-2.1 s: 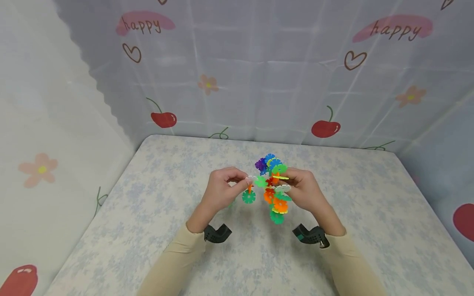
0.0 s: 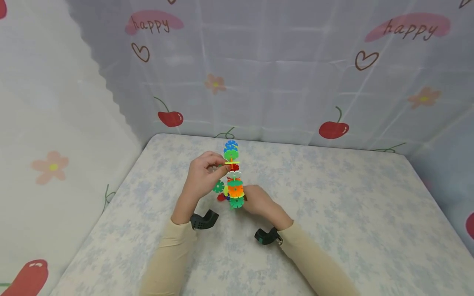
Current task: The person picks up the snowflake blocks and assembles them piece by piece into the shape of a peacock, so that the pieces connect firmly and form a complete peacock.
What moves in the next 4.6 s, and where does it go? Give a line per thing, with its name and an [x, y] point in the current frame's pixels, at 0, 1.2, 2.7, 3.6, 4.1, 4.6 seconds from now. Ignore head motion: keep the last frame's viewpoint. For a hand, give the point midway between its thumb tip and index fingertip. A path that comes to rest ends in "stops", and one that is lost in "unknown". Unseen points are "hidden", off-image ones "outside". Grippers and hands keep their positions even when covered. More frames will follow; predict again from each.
large multicolored snowflake block assembly: [233, 174] [232, 174] [236, 179] [240, 181] [242, 182] [257, 189]
small green and red snowflake block cluster: [224, 197] [254, 200] [266, 179] [262, 181] [262, 182] [270, 190]
left hand: [231, 168] [230, 169] [235, 172] [240, 174] [243, 174] [255, 183]
right hand: [242, 203] [258, 198] [269, 176] [268, 179] [267, 180] [272, 186]

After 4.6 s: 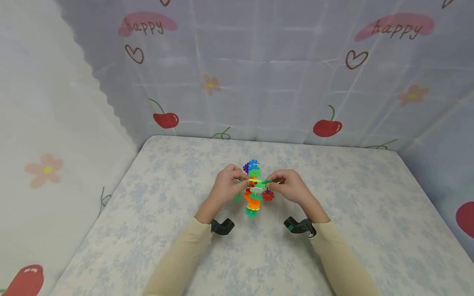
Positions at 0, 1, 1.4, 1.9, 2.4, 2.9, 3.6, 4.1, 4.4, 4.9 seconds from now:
left hand: [252, 182] [241, 190] [241, 186] [252, 169] [252, 170] [249, 165] [240, 162] [242, 165] [239, 168] [247, 180]
right hand: [268, 184] [271, 190] [271, 188] [270, 207] [264, 215] [263, 211] [265, 192] [271, 184] [270, 180] [261, 185]

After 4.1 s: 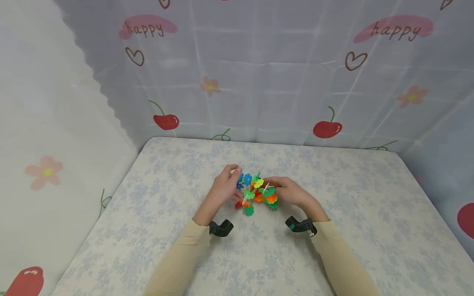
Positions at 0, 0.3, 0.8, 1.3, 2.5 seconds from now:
left hand: [242, 167] [239, 169] [248, 181] [252, 189] unknown
right hand: [271, 186] [270, 182] [261, 187] [265, 184] unknown

